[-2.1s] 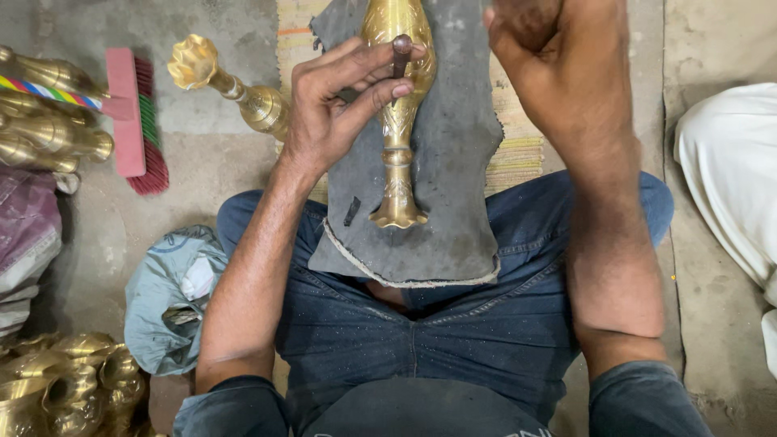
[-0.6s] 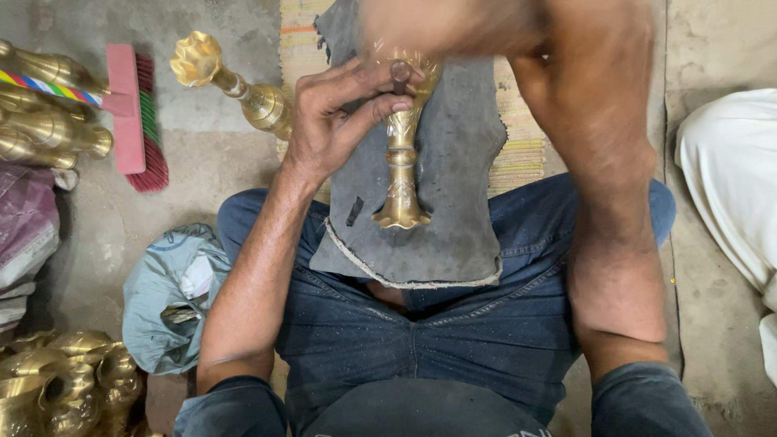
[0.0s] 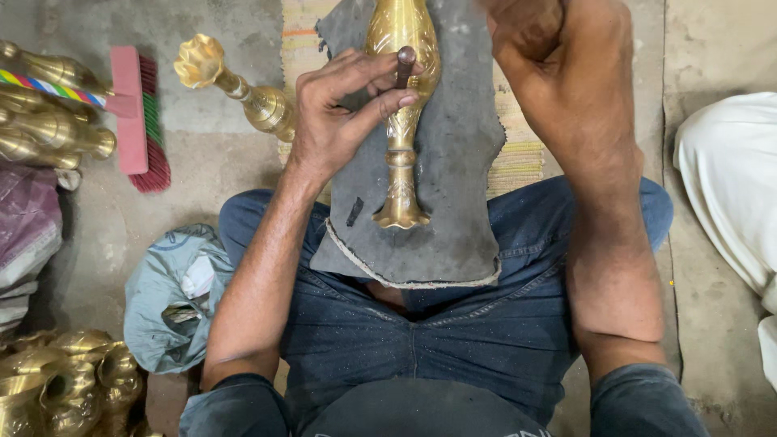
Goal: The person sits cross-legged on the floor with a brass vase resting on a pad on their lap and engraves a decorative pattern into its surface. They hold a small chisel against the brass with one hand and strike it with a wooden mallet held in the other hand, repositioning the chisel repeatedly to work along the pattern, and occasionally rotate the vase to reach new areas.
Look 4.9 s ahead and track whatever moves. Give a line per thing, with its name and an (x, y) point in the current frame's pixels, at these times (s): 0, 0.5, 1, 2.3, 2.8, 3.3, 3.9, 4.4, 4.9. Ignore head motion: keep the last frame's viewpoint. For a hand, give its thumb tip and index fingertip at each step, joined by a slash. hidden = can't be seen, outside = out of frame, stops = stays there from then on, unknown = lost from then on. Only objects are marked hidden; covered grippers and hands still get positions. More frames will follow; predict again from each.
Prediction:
small metal chisel: (403, 70) (343, 85) (393, 76) (402, 58) (400, 67) (404, 75) (398, 78) (397, 83) (398, 70)
wooden mallet stick: (524, 19) (417, 10) (438, 18) (526, 8) (545, 30) (538, 26) (532, 47) (540, 44) (509, 30)
left hand: (408, 99)/(400, 64) (358, 92)/(338, 63) (407, 94)/(392, 54) (411, 88)/(399, 50) (412, 88)/(398, 49) (412, 94)/(399, 53) (407, 93)/(394, 58) (408, 97)/(391, 70) (408, 98)/(391, 62)
right hand: (516, 49)/(524, 6) (416, 88)/outside (437, 83)/outside (544, 43)/(558, 10) (554, 48)/(557, 9) (557, 50)/(566, 17) (534, 63)/(548, 24) (536, 63)/(549, 24) (530, 65)/(549, 33)

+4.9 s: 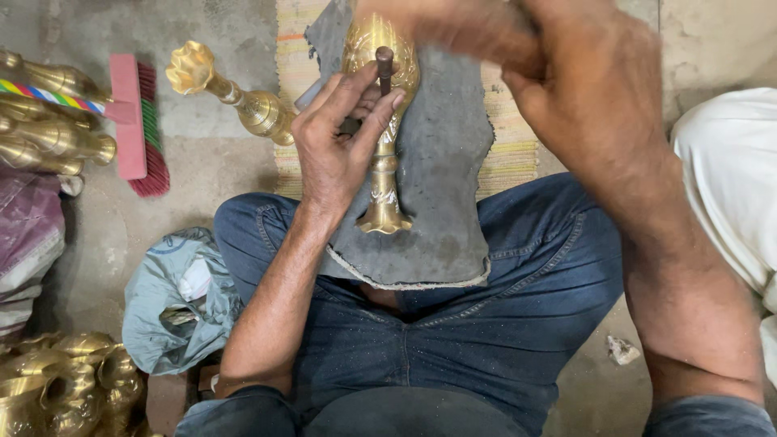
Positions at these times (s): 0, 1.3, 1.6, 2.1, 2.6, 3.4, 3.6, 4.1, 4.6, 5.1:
small metal chisel: (385, 73) hidden (381, 90) (384, 100) (389, 106) (397, 114) (387, 133) (360, 185) (366, 154) (407, 72)
wooden mallet stick: (492, 30) (506, 75) (481, 47) (497, 48) (515, 88) (513, 67) (494, 88) (451, 29) (388, 14) (484, 19)
left hand: (396, 100)/(377, 64) (394, 115)/(382, 90) (391, 113)/(374, 87) (393, 121)/(378, 97) (395, 120)/(377, 93) (398, 131)/(384, 106) (399, 131)/(382, 111) (378, 183)/(354, 163) (374, 151)/(369, 138) (410, 100)/(398, 59)
right hand: (514, 66)/(531, 33) (526, 91)/(522, 51) (516, 92)/(524, 45) (507, 87)/(518, 49) (531, 100)/(539, 68) (525, 102)/(538, 72) (523, 97)/(532, 71) (426, 67)/outside (365, 60)/outside (457, 46)/(493, 2)

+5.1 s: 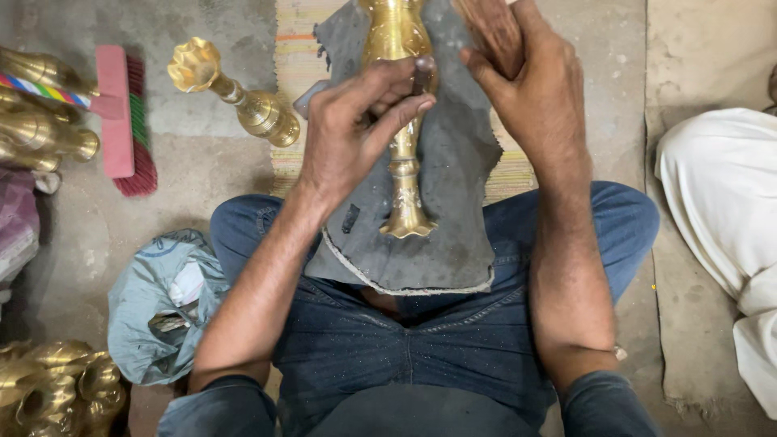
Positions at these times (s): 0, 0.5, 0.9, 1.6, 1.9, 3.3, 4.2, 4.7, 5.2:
small metal chisel: (420, 80) (425, 72) (418, 76) (425, 70) (430, 64) (423, 81) (420, 81) stops
wooden mallet stick: (495, 32) (507, 30) (503, 56) (501, 52) (544, 43) (494, 56) (489, 56) (492, 50) (535, 47)
left hand: (421, 107)/(412, 67) (424, 103)/(424, 60) (421, 96)/(416, 64) (427, 97)/(423, 54) (427, 97)/(424, 55) (424, 108)/(422, 64) (419, 110)/(419, 65) (414, 113)/(414, 72) (411, 117)/(413, 74)
right hand: (467, 56)/(504, 17) (520, 56)/(535, 12) (528, 69)/(545, 43) (528, 72)/(552, 46) (528, 70)/(545, 53) (514, 65)/(532, 43) (520, 71)/(533, 51) (501, 67)/(533, 51) (513, 82)/(529, 45)

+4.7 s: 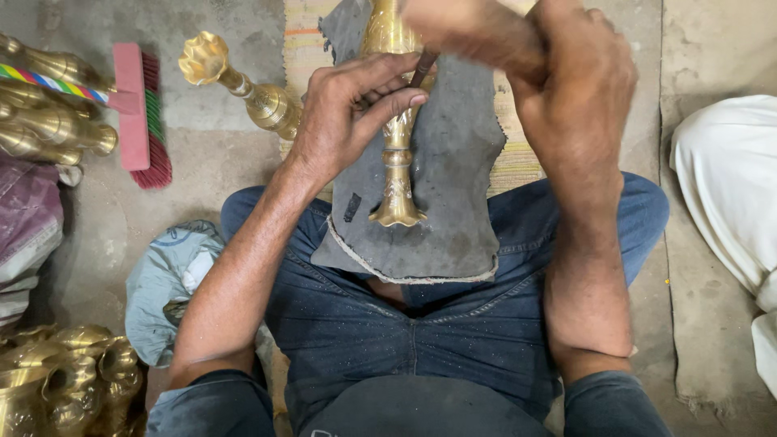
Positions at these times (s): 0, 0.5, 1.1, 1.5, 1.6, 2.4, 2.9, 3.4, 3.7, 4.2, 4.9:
small metal chisel: (421, 70) (419, 72) (416, 77) (412, 91) (412, 83) (399, 99) (397, 98) hidden hidden hidden hidden
wooden mallet stick: (495, 36) (539, 32) (494, 32) (495, 60) (544, 33) (496, 66) (482, 53) (534, 17) (497, 5) stops
left hand: (418, 102)/(417, 62) (415, 107)/(416, 63) (413, 108)/(412, 69) (411, 112)/(413, 72) (410, 113)/(413, 72) (400, 115)/(405, 77) (398, 121)/(404, 94) (460, 392)/(481, 380) (408, 294)/(423, 285) (397, 311)/(409, 294) (399, 288)/(406, 264)
right hand: (505, 54)/(537, 36) (517, 70)/(533, 30) (501, 55)/(528, 30) (504, 70)/(528, 38) (513, 72)/(529, 42) (502, 75)/(523, 43) (493, 71)/(515, 21) (514, 38)/(543, 17) (506, 48)/(534, 23) (508, 45)/(530, 13) (510, 50)/(535, 18)

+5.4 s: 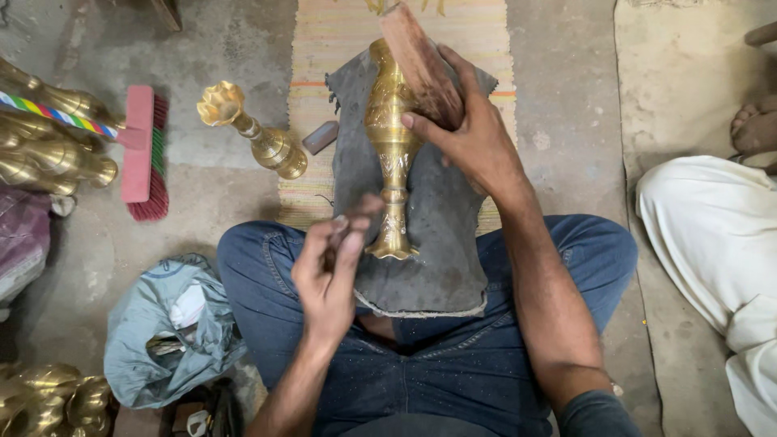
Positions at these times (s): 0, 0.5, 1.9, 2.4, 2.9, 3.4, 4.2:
small metal chisel: (352, 221) (359, 145) (381, 133) (385, 126) (389, 119) (389, 125) (392, 114)
wooden mallet stick: (424, 68) (410, 66) (452, 96) (462, 99) (475, 75) (478, 91) (475, 81)
left hand: (354, 237)/(349, 224) (367, 150)/(364, 134) (391, 148)/(376, 119) (398, 143)/(389, 136) (399, 140)/(389, 117) (398, 140)/(386, 106) (400, 139)/(391, 103)
right hand: (407, 121)/(444, 49) (386, 128)/(428, 39) (466, 115)/(456, 63) (480, 106)/(469, 72) (488, 106)/(499, 77) (488, 93)/(506, 69) (496, 96)/(502, 80)

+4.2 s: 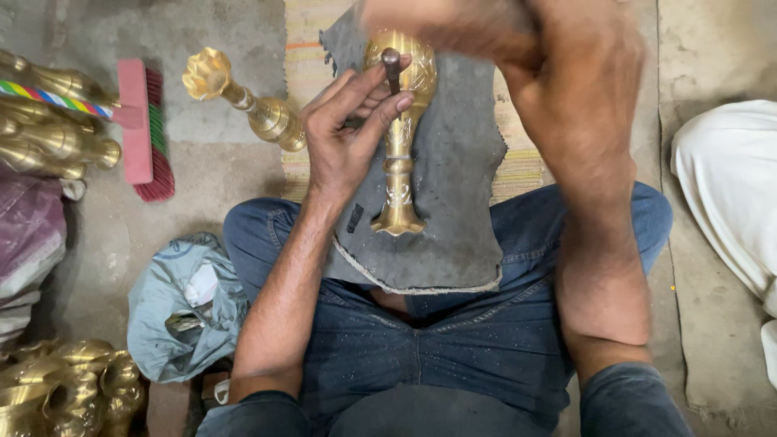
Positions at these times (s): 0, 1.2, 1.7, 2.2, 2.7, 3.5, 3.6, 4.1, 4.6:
small metal chisel: (393, 74) (395, 71) (392, 81) (398, 84) (378, 63) (394, 83) (396, 86) (406, 98) (408, 97)
wooden mallet stick: (486, 27) (517, 26) (509, 48) (502, 49) outside (479, 52) (490, 49) (505, 5) (478, 14)
left hand: (404, 102)/(391, 61) (404, 101)/(394, 58) (402, 99)/(391, 63) (408, 96)/(400, 63) (392, 91)/(383, 51) (416, 128)/(407, 104) (414, 127)/(407, 101) (414, 126)/(403, 89) (416, 125)/(406, 93)
right hand: (511, 44)/(519, 23) (498, 51)/(527, 29) (522, 59)/(524, 24) (519, 56)/(530, 14) (521, 18)/outside (510, 51)/(494, 20) (523, 48)/(507, 20) (499, 58)/(505, 17) (498, 41)/(497, 13)

